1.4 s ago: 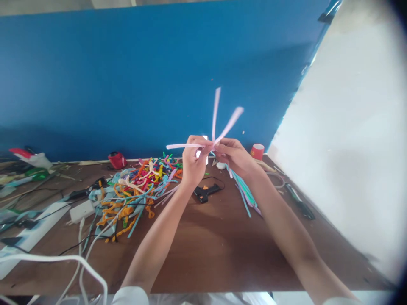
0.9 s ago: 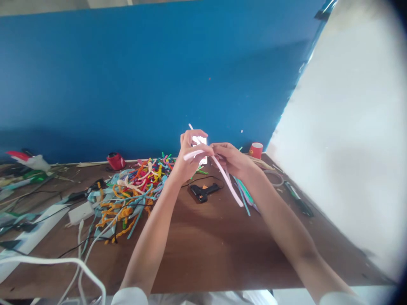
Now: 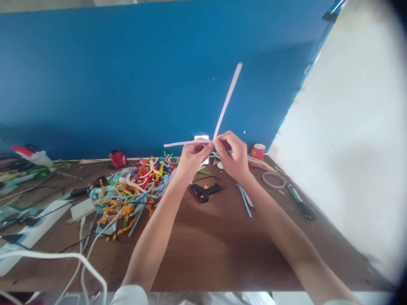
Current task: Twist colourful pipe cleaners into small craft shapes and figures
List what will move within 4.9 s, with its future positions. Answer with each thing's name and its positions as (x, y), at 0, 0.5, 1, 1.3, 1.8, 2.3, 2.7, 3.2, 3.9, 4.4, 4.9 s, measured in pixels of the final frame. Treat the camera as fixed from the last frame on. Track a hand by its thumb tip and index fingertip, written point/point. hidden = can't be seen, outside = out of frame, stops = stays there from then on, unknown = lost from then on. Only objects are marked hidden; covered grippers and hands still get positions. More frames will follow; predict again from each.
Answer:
bunch of pink pipe cleaners: (213, 141) (216, 145) (209, 139) (205, 140) (206, 142) (207, 145) (209, 144) (208, 142) (202, 144) (204, 155) (205, 153)
left hand: (216, 144)/(217, 148) (217, 146)/(216, 150) (208, 139)/(208, 146) (203, 139)/(204, 143) (203, 142)/(207, 146) (204, 146)/(205, 151) (207, 147)/(208, 149) (210, 144)/(210, 149) (188, 144)/(193, 141) (214, 165)/(214, 157) (215, 161)/(210, 162)
right hand: (217, 142)/(215, 148) (217, 138)/(221, 149) (213, 144)/(210, 147) (211, 149)/(205, 146) (213, 149)/(206, 145) (216, 147)/(207, 146) (213, 145)/(208, 146) (212, 146)/(206, 144) (216, 143)/(211, 143) (210, 154)/(203, 155) (209, 151)/(207, 152)

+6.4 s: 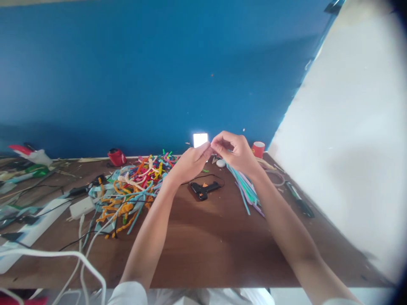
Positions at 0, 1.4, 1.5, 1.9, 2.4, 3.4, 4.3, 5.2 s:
bunch of pink pipe cleaners: (210, 147) (197, 137) (198, 129) (196, 127) (211, 141) (204, 149) (183, 130) (189, 137)
left hand: (212, 149)/(208, 159) (190, 136)/(188, 143) (192, 136)/(191, 140) (208, 137)/(213, 141) (210, 149)/(204, 161) (202, 149)/(201, 151) (183, 134)/(183, 146) (192, 139)/(192, 151)
right hand: (211, 146)/(213, 149) (221, 141)/(227, 152) (223, 138)/(226, 150) (207, 148)/(214, 159) (216, 138)/(222, 123) (209, 150)/(213, 154) (202, 171)/(195, 173) (198, 176)/(196, 176)

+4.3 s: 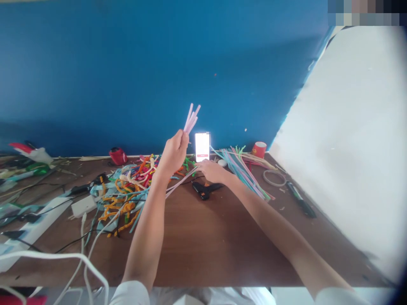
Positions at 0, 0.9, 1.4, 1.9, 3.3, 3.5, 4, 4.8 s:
bunch of pink pipe cleaners: (187, 130) (193, 136) (190, 136) (185, 138) (192, 141) (198, 143) (203, 150) (205, 147)
single pink pipe cleaner: (183, 180) (183, 180) (183, 180) (189, 174) (197, 149) hidden hidden hidden
left hand: (187, 134)/(186, 145) (196, 138)/(196, 151) (194, 136)/(194, 148) (185, 135)/(192, 144) (200, 139)/(202, 146) (201, 148)/(199, 156) (198, 159)/(199, 163) (201, 152)/(203, 157)
right hand: (204, 171)/(197, 172) (200, 175)/(198, 175) (197, 178)/(196, 178) (204, 160)/(203, 158) (219, 140)/(217, 140) (209, 150)/(204, 143) (200, 156)/(196, 158) (210, 150)/(201, 149)

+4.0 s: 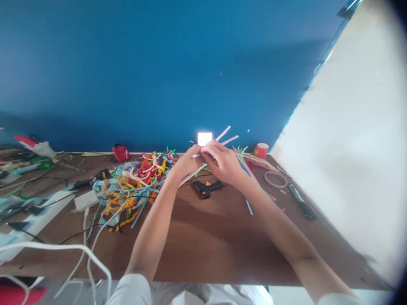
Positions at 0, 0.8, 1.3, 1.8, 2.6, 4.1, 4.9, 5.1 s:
bunch of pink pipe cleaners: (207, 148) (209, 146) (204, 148) (206, 145) (206, 143) (219, 156) stops
single pink pipe cleaner: (201, 154) (211, 151) (213, 154) (213, 153) (221, 147) (236, 166) stops
left hand: (202, 157)/(203, 161) (205, 151)/(207, 155) (205, 152)/(207, 155) (209, 145)/(208, 145) (207, 138)/(209, 146) (220, 156)/(225, 163) (228, 154)/(223, 164) (228, 154)/(223, 164)
right hand: (205, 154)/(200, 156) (215, 148)/(206, 147) (207, 156)/(208, 148) (211, 153)/(211, 157) (217, 149)/(216, 147) (218, 139)/(220, 148) (221, 137)/(220, 145) (221, 137)/(221, 146)

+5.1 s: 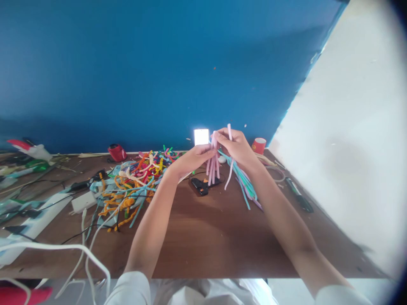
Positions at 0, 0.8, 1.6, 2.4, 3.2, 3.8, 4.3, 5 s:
bunch of pink pipe cleaners: (214, 153) (212, 149) (212, 148) (214, 146) (212, 143) (205, 132) (203, 132) (207, 134)
single pink pipe cleaner: (231, 163) (235, 165) (230, 163) (230, 163) (230, 161) (227, 146) (226, 154) (212, 148)
left hand: (221, 150)/(217, 161) (208, 156)/(215, 152) (212, 150)/(217, 151) (224, 147)/(221, 153) (215, 145)/(212, 155) (205, 132)/(206, 143) (205, 133)/(203, 145) (206, 137)/(209, 147)
right hand: (214, 133)/(215, 142) (212, 137)/(215, 143) (211, 138)/(220, 145) (214, 135)/(222, 144) (217, 130)/(222, 138) (226, 125)/(220, 134) (221, 127)/(215, 134) (207, 139)/(210, 141)

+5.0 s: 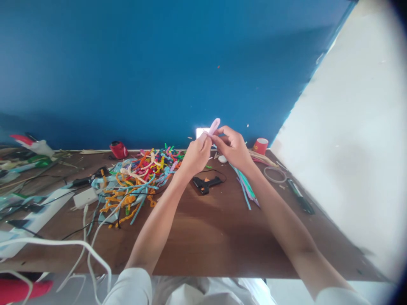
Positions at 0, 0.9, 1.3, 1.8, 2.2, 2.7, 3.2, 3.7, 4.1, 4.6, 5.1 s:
single pink pipe cleaner: (216, 147) (212, 139) (213, 141) hidden hidden hidden (216, 149) (227, 171) (230, 172) (243, 178) (241, 175)
left hand: (210, 136)/(212, 146) (210, 131)/(206, 132) (212, 133)/(212, 128) (214, 135)/(215, 135) (214, 134)/(215, 131) (213, 134)/(215, 132) (211, 134)/(215, 132) (205, 133)/(210, 134) (206, 136)/(212, 137) (214, 142)/(215, 140) (214, 141)/(215, 142)
right hand: (211, 138)/(213, 140) (215, 135)/(214, 136) (214, 135)/(216, 131) (215, 136)/(214, 137) (213, 137)/(215, 126) (213, 138)/(213, 134) (217, 134)/(215, 138) (212, 136)/(207, 138) (213, 135)/(209, 137) (219, 137)/(215, 142) (223, 132)/(218, 134)

